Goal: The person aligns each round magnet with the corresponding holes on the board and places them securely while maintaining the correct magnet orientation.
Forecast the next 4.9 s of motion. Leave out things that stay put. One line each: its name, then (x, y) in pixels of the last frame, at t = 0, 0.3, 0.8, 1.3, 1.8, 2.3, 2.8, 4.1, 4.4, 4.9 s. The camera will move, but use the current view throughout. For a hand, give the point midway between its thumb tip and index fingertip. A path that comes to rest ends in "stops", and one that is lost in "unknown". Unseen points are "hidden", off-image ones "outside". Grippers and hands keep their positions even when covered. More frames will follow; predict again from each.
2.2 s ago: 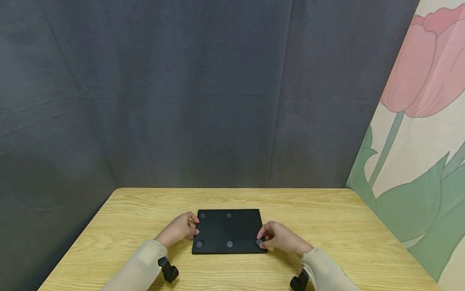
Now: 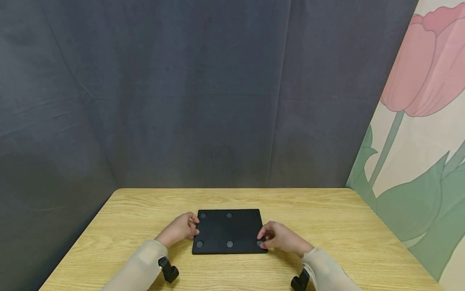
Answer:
right hand: (264, 243) (265, 243) (264, 243) (264, 234) (269, 223) (274, 221) (276, 225) (278, 231) stops

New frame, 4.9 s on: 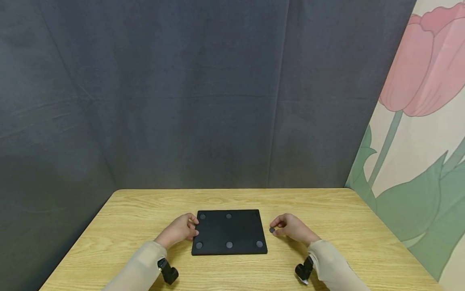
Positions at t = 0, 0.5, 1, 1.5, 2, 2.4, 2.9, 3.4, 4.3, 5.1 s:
round gray magnet: (272, 230) (272, 230) (272, 229) (272, 226) (270, 219) (266, 212) (260, 204) (255, 206) (254, 211) (254, 213)
right hand: (277, 232) (277, 232) (277, 231) (277, 228) (276, 221) (272, 214) (266, 206) (261, 207) (259, 212) (259, 214)

